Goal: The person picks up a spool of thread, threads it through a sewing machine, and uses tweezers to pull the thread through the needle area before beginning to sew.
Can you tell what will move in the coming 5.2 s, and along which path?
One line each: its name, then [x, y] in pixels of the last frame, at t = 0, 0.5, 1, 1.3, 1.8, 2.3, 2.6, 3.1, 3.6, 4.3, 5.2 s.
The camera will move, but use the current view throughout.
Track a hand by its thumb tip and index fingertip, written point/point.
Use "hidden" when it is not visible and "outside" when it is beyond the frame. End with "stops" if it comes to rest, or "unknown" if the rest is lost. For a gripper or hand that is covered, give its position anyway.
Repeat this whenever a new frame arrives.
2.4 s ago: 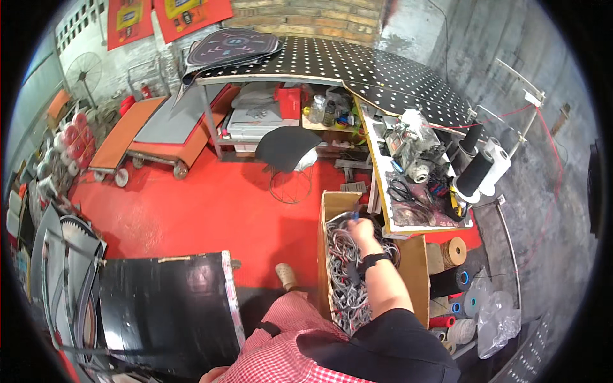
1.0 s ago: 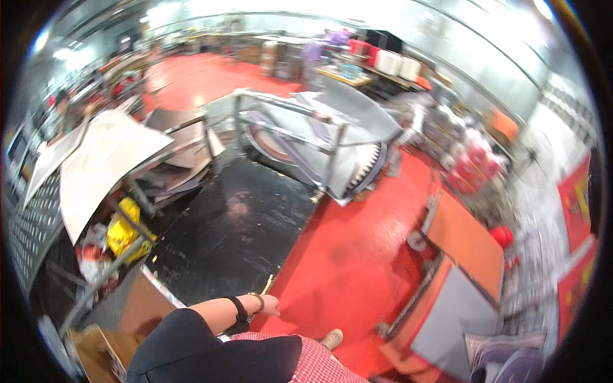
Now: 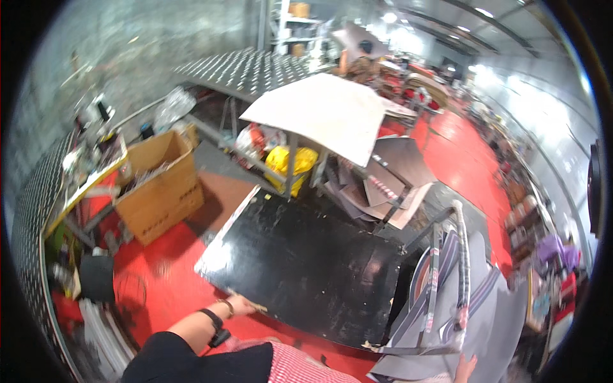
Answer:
black platform cart with metal handle: [311, 273] [307, 271] [279, 268] [264, 265] [252, 263] [245, 257] [244, 235] [244, 235] [244, 235] [244, 235] hidden
stool with black cushion: [97, 278] [97, 278] [97, 278] [97, 278] [97, 278] [97, 278] [97, 278] [97, 278] [96, 277] [129, 292] [106, 281]
left hand: [253, 312]/[246, 312] outside [210, 371]/[206, 376] [199, 370]/[196, 373] outside [144, 351]/[145, 357] [134, 328]/[135, 334] [124, 311]/[128, 326] [109, 305]/[115, 312] [155, 317]/[163, 322] [125, 287]/[127, 296]
right hand: [462, 359]/[475, 355] [452, 330]/[457, 320] [412, 346]/[419, 336] [363, 364]/[374, 365] [310, 372]/[320, 374] [330, 376]/[350, 376] [257, 310]/[263, 312] [184, 230]/[184, 231] [193, 240]/[196, 241] [186, 214]/[190, 216] [150, 186]/[156, 189]

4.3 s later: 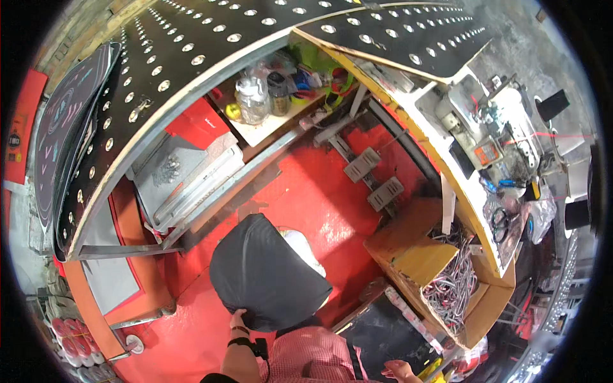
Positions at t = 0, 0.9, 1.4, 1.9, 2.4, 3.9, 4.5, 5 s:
stool with black cushion: [268, 275] [261, 269] [234, 252] hidden hidden hidden hidden hidden
left hand: [244, 308]/[244, 308] [276, 260]/[265, 256] [262, 265]/[256, 260] [284, 250]/[281, 249] [310, 235]/[306, 237] [461, 69]/[463, 65] [487, 74]/[485, 75] [470, 84]/[469, 75]
right hand: [387, 363]/[385, 362] [437, 330]/[433, 325] [433, 256]/[429, 256] [418, 256]/[415, 260] [405, 291]/[400, 296] [462, 152]/[465, 149] [468, 125]/[470, 124] [484, 125]/[489, 115]

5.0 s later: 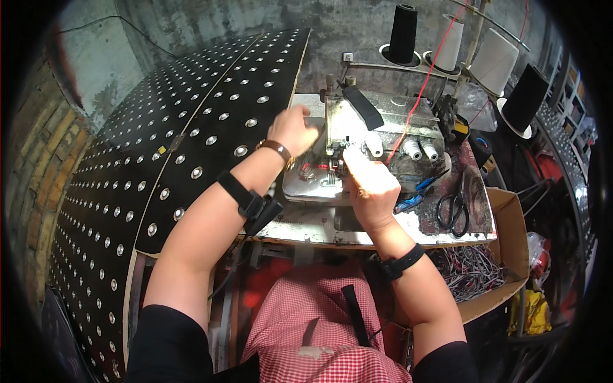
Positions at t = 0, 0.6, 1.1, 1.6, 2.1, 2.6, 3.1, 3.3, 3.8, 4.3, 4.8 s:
red thread: [410, 120] [410, 120] [410, 120] [410, 120] [309, 173] [310, 181] [313, 181] [312, 188] [322, 191] [329, 184] [306, 175]
small black thread snips: hidden hidden hidden hidden [434, 181] [350, 196] [336, 182] [329, 185] [333, 180] [382, 205] [329, 174]
left hand: [311, 127]/[305, 114] [289, 125]/[296, 106] [321, 160]/[321, 123] [314, 155]/[313, 139] [287, 175]/[295, 173] [290, 189]/[300, 188] [293, 191]/[301, 190] [305, 171]/[306, 171] [318, 168]/[316, 172] [288, 156]/[281, 151] [286, 176]/[282, 173]
right hand: [353, 171]/[349, 155] [381, 170]/[389, 170] [399, 178]/[407, 182] [450, 164]/[450, 163] [428, 176]/[446, 174] [341, 198]/[354, 192] [334, 186]/[348, 182] [327, 190]/[341, 183] [330, 183]/[343, 176] [370, 202]/[377, 200] [339, 174]/[334, 168]

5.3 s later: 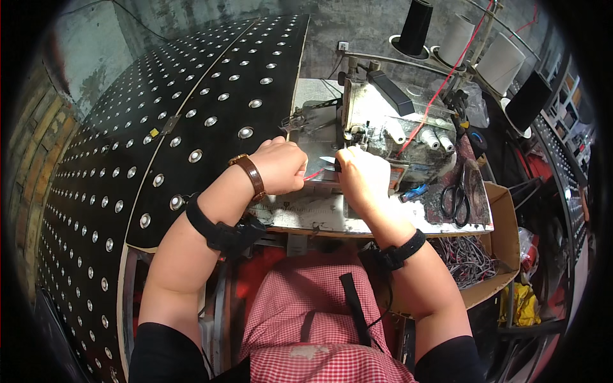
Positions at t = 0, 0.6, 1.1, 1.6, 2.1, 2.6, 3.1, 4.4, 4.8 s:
red thread: [312, 176] [304, 179] [260, 230] [271, 274] [245, 280] [252, 262] [256, 215] [424, 275] [399, 240]
small black thread snips: [332, 164] [342, 170] hidden hidden hidden hidden [283, 216] [473, 267] [417, 234]
left hand: [296, 180]/[292, 177] [284, 188]/[281, 190] [287, 175]/[294, 178] [281, 197]/[301, 193] [279, 212]/[304, 206] [259, 199]/[285, 197] [220, 185]/[235, 184] [370, 190]/[369, 193] [351, 204]/[355, 209]
right hand: [344, 167]/[343, 162] [340, 174]/[335, 155] [289, 247]/[274, 229] [244, 329]/[229, 322] [234, 351]/[226, 346] [247, 327]/[227, 322] [286, 216]/[274, 200] [458, 271]/[447, 274] [415, 210]/[402, 223]

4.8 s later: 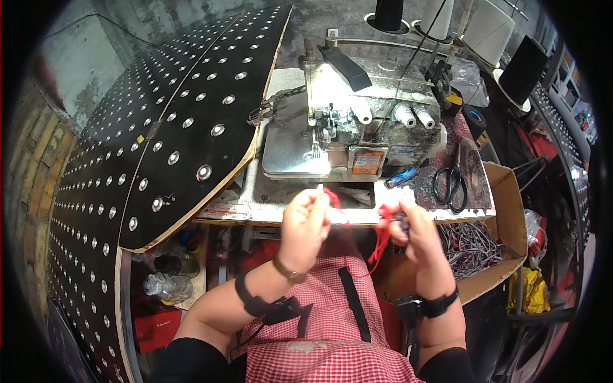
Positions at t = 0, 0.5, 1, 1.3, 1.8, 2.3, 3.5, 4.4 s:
red thread: [381, 230] [292, 197] [292, 222] [444, 241] [399, 244] stops
small black thread snips: [403, 223] [308, 197] [321, 228] [503, 235] [361, 176] [342, 174] [335, 179] [350, 191]
left hand: [324, 194]/[330, 199] [278, 187]/[282, 190] [274, 197]/[285, 195] [316, 199]/[328, 171] [297, 177]/[301, 155] [304, 168]/[311, 146] [311, 163]/[312, 154] [314, 162]/[314, 158]
right hand: [400, 197]/[387, 211] [299, 171]/[295, 185] [314, 232]/[313, 244] [491, 240]/[491, 238] [355, 178]/[357, 168] [322, 174]/[324, 176] [314, 179]/[317, 181] [325, 192]/[327, 192]

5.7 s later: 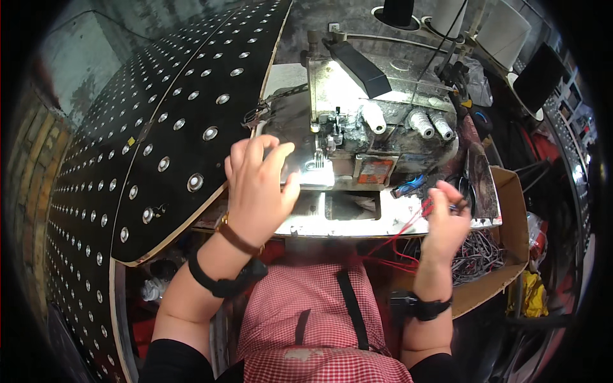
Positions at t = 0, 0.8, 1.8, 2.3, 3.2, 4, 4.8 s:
red thread: [402, 239] [373, 251] stops
small black thread snips: [460, 204] [424, 182] hidden hidden hidden hidden hidden
sewing machine front cover with orange label: [374, 170] [387, 176] [360, 202] [360, 202] [360, 202] [360, 202] hidden
curved metal tweezers: hidden hidden hidden [517, 90] [386, 188] hidden [342, 158]
left hand: [289, 176]/[291, 151] [380, 210]/[364, 166] [290, 159]/[289, 139] [293, 153]/[293, 136] [292, 147]/[288, 148] [302, 154]/[298, 151] [307, 159]/[306, 145]
right hand: [439, 192]/[444, 187] [413, 183]/[410, 168] [473, 78]/[467, 81] [532, 88]/[527, 84] [381, 195]/[386, 179] [494, 134]/[492, 127] [338, 157]/[334, 143]

